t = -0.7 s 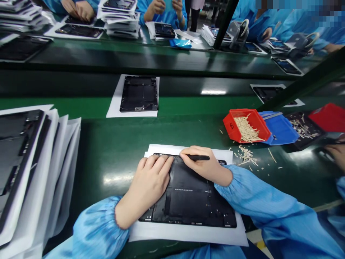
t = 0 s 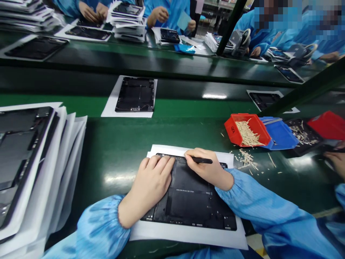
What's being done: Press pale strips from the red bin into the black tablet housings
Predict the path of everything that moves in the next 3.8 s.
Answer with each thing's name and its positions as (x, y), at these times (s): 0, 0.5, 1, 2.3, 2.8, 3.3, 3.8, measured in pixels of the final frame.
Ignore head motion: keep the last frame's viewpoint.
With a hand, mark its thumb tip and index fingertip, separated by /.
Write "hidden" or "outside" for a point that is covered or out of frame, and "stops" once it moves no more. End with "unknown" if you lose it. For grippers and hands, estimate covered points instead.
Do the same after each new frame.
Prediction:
black tweezers: (201, 160) (196, 160) (196, 164) (189, 159) (192, 160) (192, 161) (196, 159)
left hand: (169, 170)/(175, 159) (167, 168)/(171, 153) (168, 169)/(171, 154) (169, 160)/(171, 155) stops
right hand: (188, 157)/(184, 159) (182, 159)/(179, 160) (182, 162)/(178, 164) (177, 159)/(175, 161) (180, 160)/(176, 161) (178, 160)/(175, 161) (178, 162)/(173, 162)

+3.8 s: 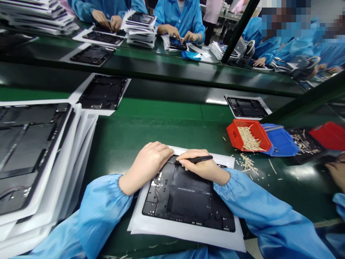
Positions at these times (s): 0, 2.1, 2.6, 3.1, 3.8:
black tweezers: (198, 159) hidden (248, 182) (300, 160) (262, 166)

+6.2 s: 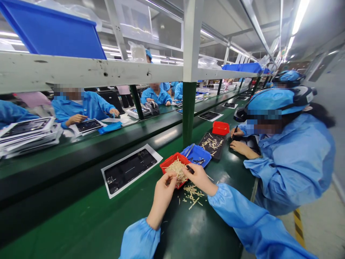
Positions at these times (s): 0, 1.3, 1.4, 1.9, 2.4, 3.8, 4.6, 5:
black tweezers: (189, 169) (192, 173) (197, 165) (193, 173) (195, 168) (191, 194) (188, 187) (192, 183)
black tablet housing on white sheet: (130, 170) (130, 170) (130, 170) (130, 170) (130, 170) (130, 170) (130, 170) (49, 220)
small thin strip: (176, 175) (174, 172) (167, 170) (178, 169) (176, 170) (169, 197) (172, 196) (176, 191)
left hand: (177, 176)/(177, 174) (172, 173)/(174, 174) (168, 171)/(170, 172) (176, 173)/(180, 168) (177, 172)/(178, 169) (166, 198)/(170, 195) (166, 198)/(166, 191) (85, 216)/(80, 211)
right hand: (184, 170)/(182, 171) (187, 172)/(185, 174) (191, 165)/(189, 167) (188, 171)/(186, 172) (188, 166)/(188, 170) (176, 195)/(172, 196) (179, 187)/(177, 188) (180, 184)/(178, 185)

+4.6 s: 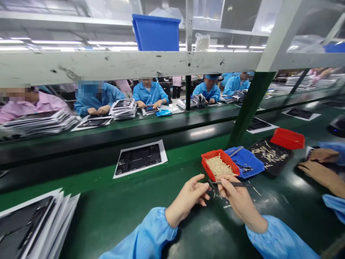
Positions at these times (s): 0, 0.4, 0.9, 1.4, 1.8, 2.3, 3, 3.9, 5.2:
black tweezers: (231, 184) (237, 183) (229, 185) (181, 206) (167, 212) (166, 212) (166, 215) (175, 211) (175, 205)
black tablet housing on white sheet: (139, 158) (135, 159) (156, 205) outside outside outside stops
small thin strip: (211, 185) (216, 182) (214, 187) (165, 221) (151, 221) hidden hidden hidden hidden
left hand: (206, 183)/(206, 178) (146, 168)/(144, 163) (157, 226)/(164, 218) outside (148, 239)/(151, 227) (147, 241)/(152, 226) (144, 241)/(154, 221) (146, 244)/(157, 226) (146, 241)/(159, 219)
right hand: (221, 180)/(218, 180) (223, 178)/(219, 178) (225, 182)/(222, 185) (170, 213)/(171, 216) (156, 218)/(155, 220) (156, 216)/(153, 219) (156, 217)/(153, 222) (163, 213)/(160, 216) (164, 210)/(162, 213)

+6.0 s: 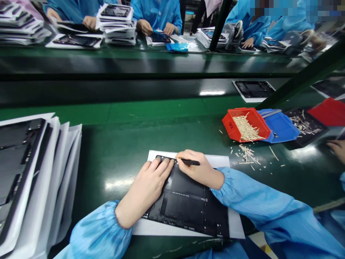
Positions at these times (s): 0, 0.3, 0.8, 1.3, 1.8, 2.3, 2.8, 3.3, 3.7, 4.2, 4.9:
black tweezers: (189, 162) (191, 160) (194, 158) (193, 151) (192, 161) (198, 156) (198, 155) (197, 159) (201, 161) (196, 168) (194, 164)
right hand: (180, 160)/(174, 161) (181, 159)/(176, 160) (182, 158)/(179, 161) (180, 154)/(178, 156) (181, 159)/(177, 161) (186, 157)/(184, 161) (186, 156)/(182, 159) (186, 159)/(182, 160) (187, 160)/(186, 163) (185, 165)/(180, 165) (181, 163)/(178, 164)

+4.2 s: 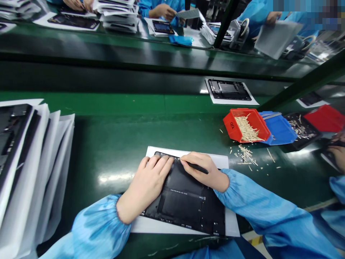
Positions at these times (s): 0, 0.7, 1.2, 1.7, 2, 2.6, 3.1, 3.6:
black tweezers: (196, 167) (195, 163) (192, 160) (189, 163) (191, 162) (190, 162) (196, 163) (289, 132)
left hand: (164, 170)/(173, 159) (164, 169)/(170, 159) (165, 162)/(169, 152) (167, 160)/(170, 156) (167, 160)/(169, 156) (167, 159)/(169, 156) (166, 159)/(168, 156) (173, 150)/(172, 144)
right hand: (185, 164)/(180, 163) (181, 161)/(177, 162) (179, 159)/(175, 161) (177, 161)/(173, 162) (177, 160)/(174, 162) (177, 162)/(173, 163) (178, 164)/(173, 165) (265, 123)/(254, 122)

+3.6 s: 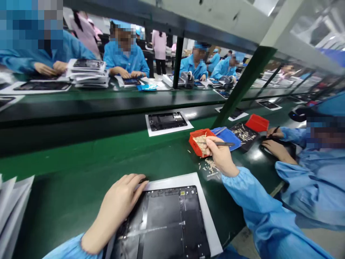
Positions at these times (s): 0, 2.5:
black tweezers: (222, 144) (221, 177)
left hand: (146, 182)/(146, 178) (206, 187)/(207, 180)
right hand: (206, 141)/(202, 141) (226, 172)/(225, 174)

